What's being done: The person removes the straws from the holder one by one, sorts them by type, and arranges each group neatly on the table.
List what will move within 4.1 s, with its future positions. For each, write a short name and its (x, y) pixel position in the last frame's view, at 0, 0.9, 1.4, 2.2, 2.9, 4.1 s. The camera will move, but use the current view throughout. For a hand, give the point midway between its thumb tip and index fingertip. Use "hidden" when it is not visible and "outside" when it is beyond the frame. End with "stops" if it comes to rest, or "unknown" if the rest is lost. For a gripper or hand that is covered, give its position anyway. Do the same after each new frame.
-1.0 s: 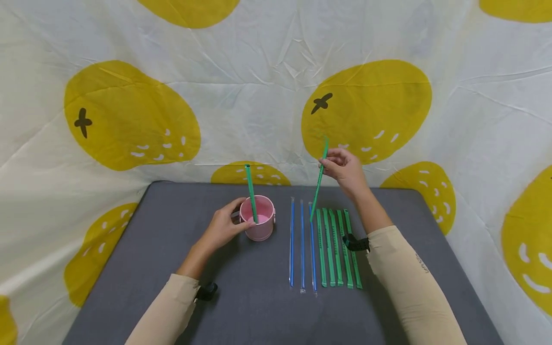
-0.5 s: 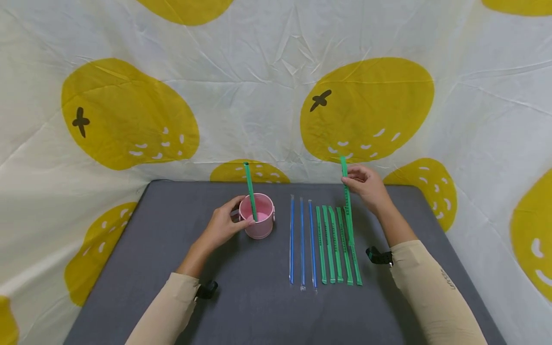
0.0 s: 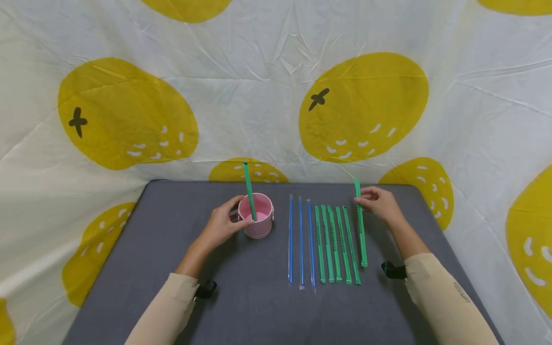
green wrapped straw: (361, 222) (359, 244) stops
right hand: (363, 196) (362, 219) (360, 222) (360, 222) (350, 202) (265, 179)

